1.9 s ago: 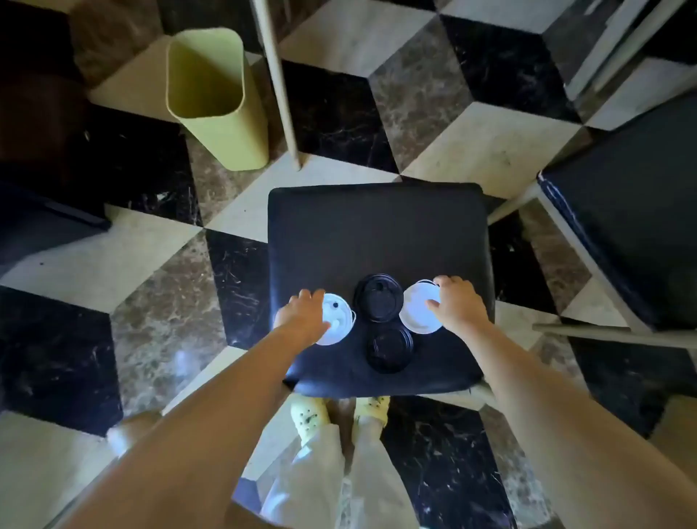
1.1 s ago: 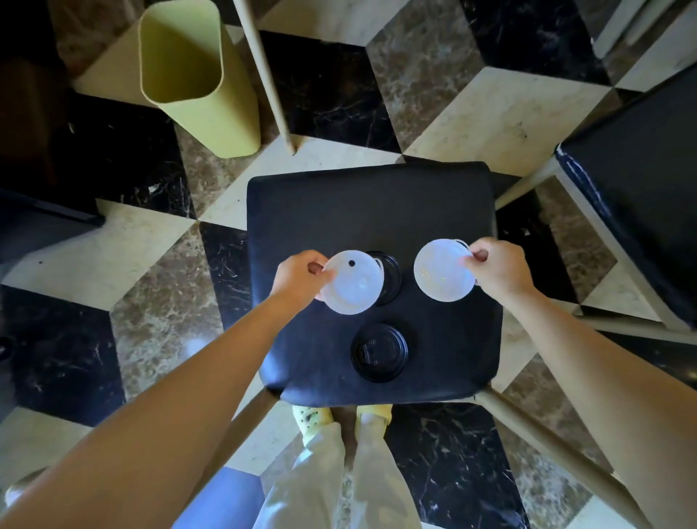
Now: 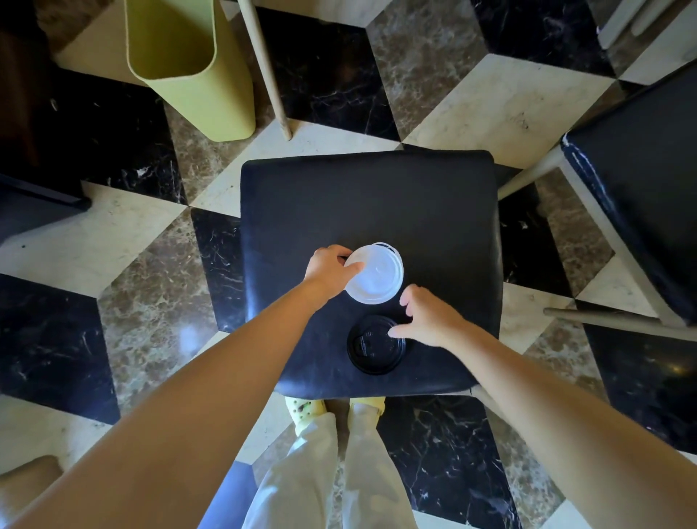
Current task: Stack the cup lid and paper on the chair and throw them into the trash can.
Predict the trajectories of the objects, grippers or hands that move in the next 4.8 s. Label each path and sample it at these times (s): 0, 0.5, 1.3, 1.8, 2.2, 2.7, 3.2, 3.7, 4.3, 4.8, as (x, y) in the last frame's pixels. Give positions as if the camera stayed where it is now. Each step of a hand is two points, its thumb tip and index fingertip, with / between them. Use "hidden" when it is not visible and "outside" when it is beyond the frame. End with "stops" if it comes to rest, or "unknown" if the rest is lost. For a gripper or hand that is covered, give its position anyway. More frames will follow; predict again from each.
white cup lid: (374, 273) (348, 269) hidden hidden hidden hidden hidden hidden hidden hidden
black cup lid: (377, 345) (387, 289) (338, 241) outside outside outside outside (129, 11) hidden hidden
left hand: (360, 261)/(354, 255) (338, 250)/(334, 249) (329, 228)/(332, 226) outside outside outside outside (118, 4)/(123, 19) (153, 5)/(154, 18) outside
right hand: (389, 333)/(403, 310) (406, 281)/(412, 279) (348, 235)/(342, 233) outside outside outside outside outside outside outside

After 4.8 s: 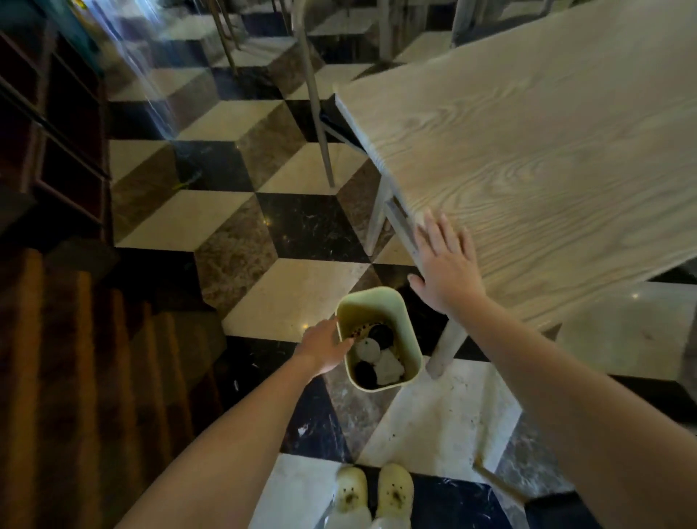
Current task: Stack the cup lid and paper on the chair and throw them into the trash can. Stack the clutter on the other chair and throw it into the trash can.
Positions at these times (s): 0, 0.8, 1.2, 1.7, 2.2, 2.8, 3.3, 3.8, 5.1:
white plastic lid: hidden hidden (401, 102) (401, 102) (401, 102) (401, 102) (397, 107) (384, 87) (376, 95)
left hand: (352, 333)/(342, 319) (300, 256)/(289, 240) (271, 169)/(269, 181) (257, 84)/(257, 102) (316, 47)/(313, 63) (364, 54)/(366, 52) (369, 85)/(366, 71) (371, 74)/(367, 78) (375, 85)/(373, 84)
right hand: (407, 274)/(419, 222) (332, 270)/(356, 249) (298, 181)/(319, 182) (278, 88)/(298, 105) (333, 53)/(349, 76) (384, 83)/(394, 92) (404, 107)/(415, 110) (391, 91)/(394, 89) (377, 107)/(385, 115)

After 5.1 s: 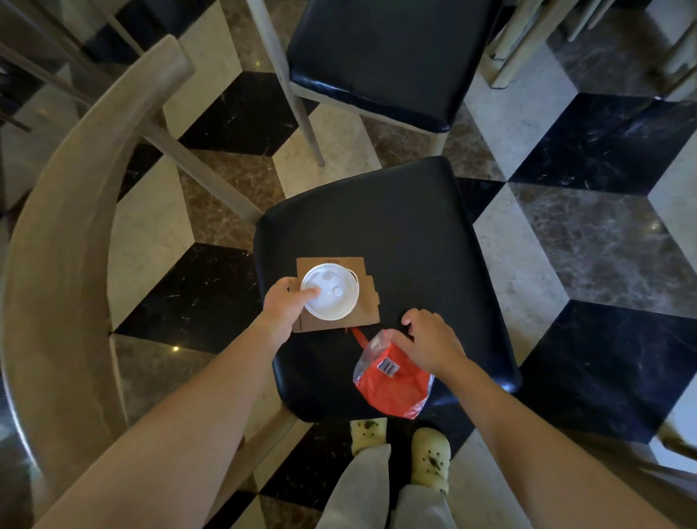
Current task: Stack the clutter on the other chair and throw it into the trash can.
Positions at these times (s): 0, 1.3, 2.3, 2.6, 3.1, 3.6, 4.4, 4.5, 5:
brown cardboard piece: (337, 293) (384, 300) hidden hidden outside outside (655, 522) stops
white plastic lid: (330, 291) (380, 298) hidden hidden outside outside (641, 522) stops
red plastic wrapper: (393, 374) (397, 347) hidden hidden outside outside outside stops
left hand: (320, 286)/(305, 283) (376, 298)/(354, 280) unknown
right hand: (389, 332)/(400, 319) (397, 306)/(421, 292) unknown

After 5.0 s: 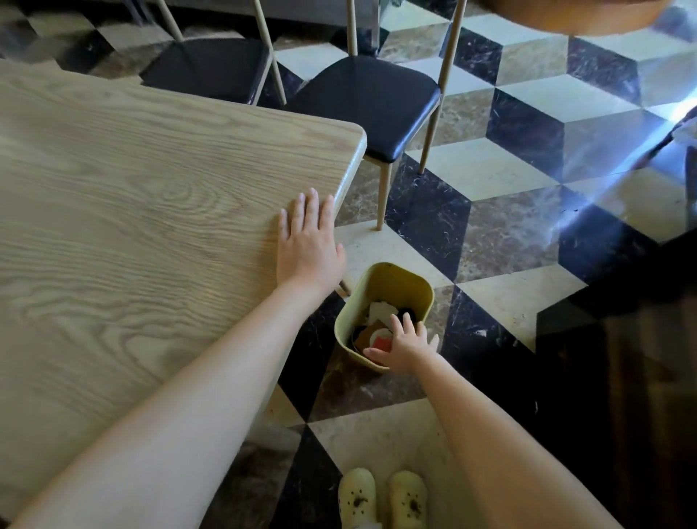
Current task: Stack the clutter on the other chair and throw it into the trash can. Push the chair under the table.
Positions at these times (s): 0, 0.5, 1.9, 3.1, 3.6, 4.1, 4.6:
wooden chair with black seat: (153, 504) (153, 504) outside outside outside (78, 497) (117, 429)
left hand: (335, 240)/(325, 193) outside/(322, 496) outside outside outside outside outside
right hand: (364, 348)/(391, 312) (358, 523)/(374, 445) unknown

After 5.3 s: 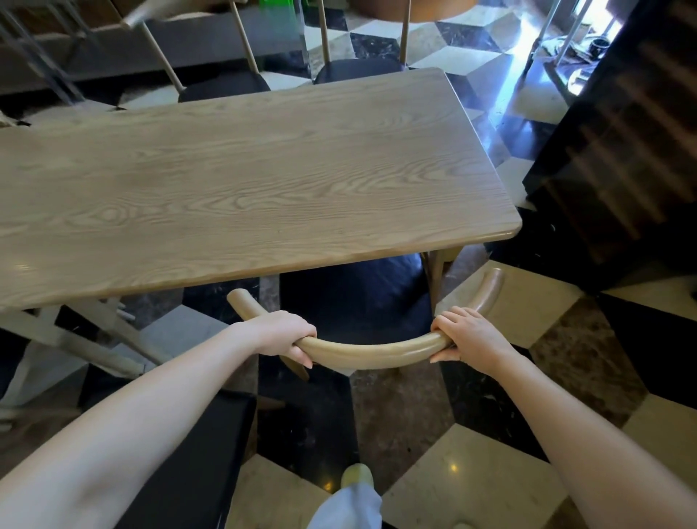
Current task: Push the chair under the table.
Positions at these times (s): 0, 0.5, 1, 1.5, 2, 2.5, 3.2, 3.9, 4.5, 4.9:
wooden chair with black seat: (185, 458) (185, 458) (185, 458) (185, 458) (185, 458) (185, 458) (185, 458) (159, 470) (165, 456) (169, 435)
left hand: (313, 361)/(311, 345) (305, 365)/(306, 353) (309, 363)/(312, 348) (317, 360)/(312, 332) outside/(295, 523) outside outside outside outside outside
right hand: (428, 354)/(428, 328) (417, 353)/(418, 329) (423, 347)/(424, 326) (427, 350)/(434, 317) outside/(381, 464) outside outside outside outside outside

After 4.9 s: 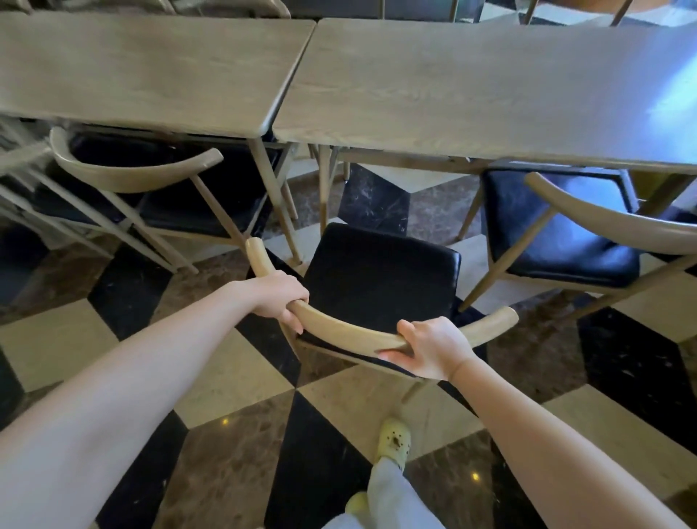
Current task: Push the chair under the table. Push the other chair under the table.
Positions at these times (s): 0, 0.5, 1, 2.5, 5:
wooden chair with black seat: (376, 292) (382, 272) (384, 254) (386, 224) hidden
left hand: (302, 328)/(303, 314) (314, 294)/(314, 283) (330, 262)/(326, 251) (349, 208)/(344, 198) outside
right hand: (380, 352)/(406, 342) (386, 312)/(406, 304) (401, 257)/(414, 249) (406, 212)/(418, 206) outside

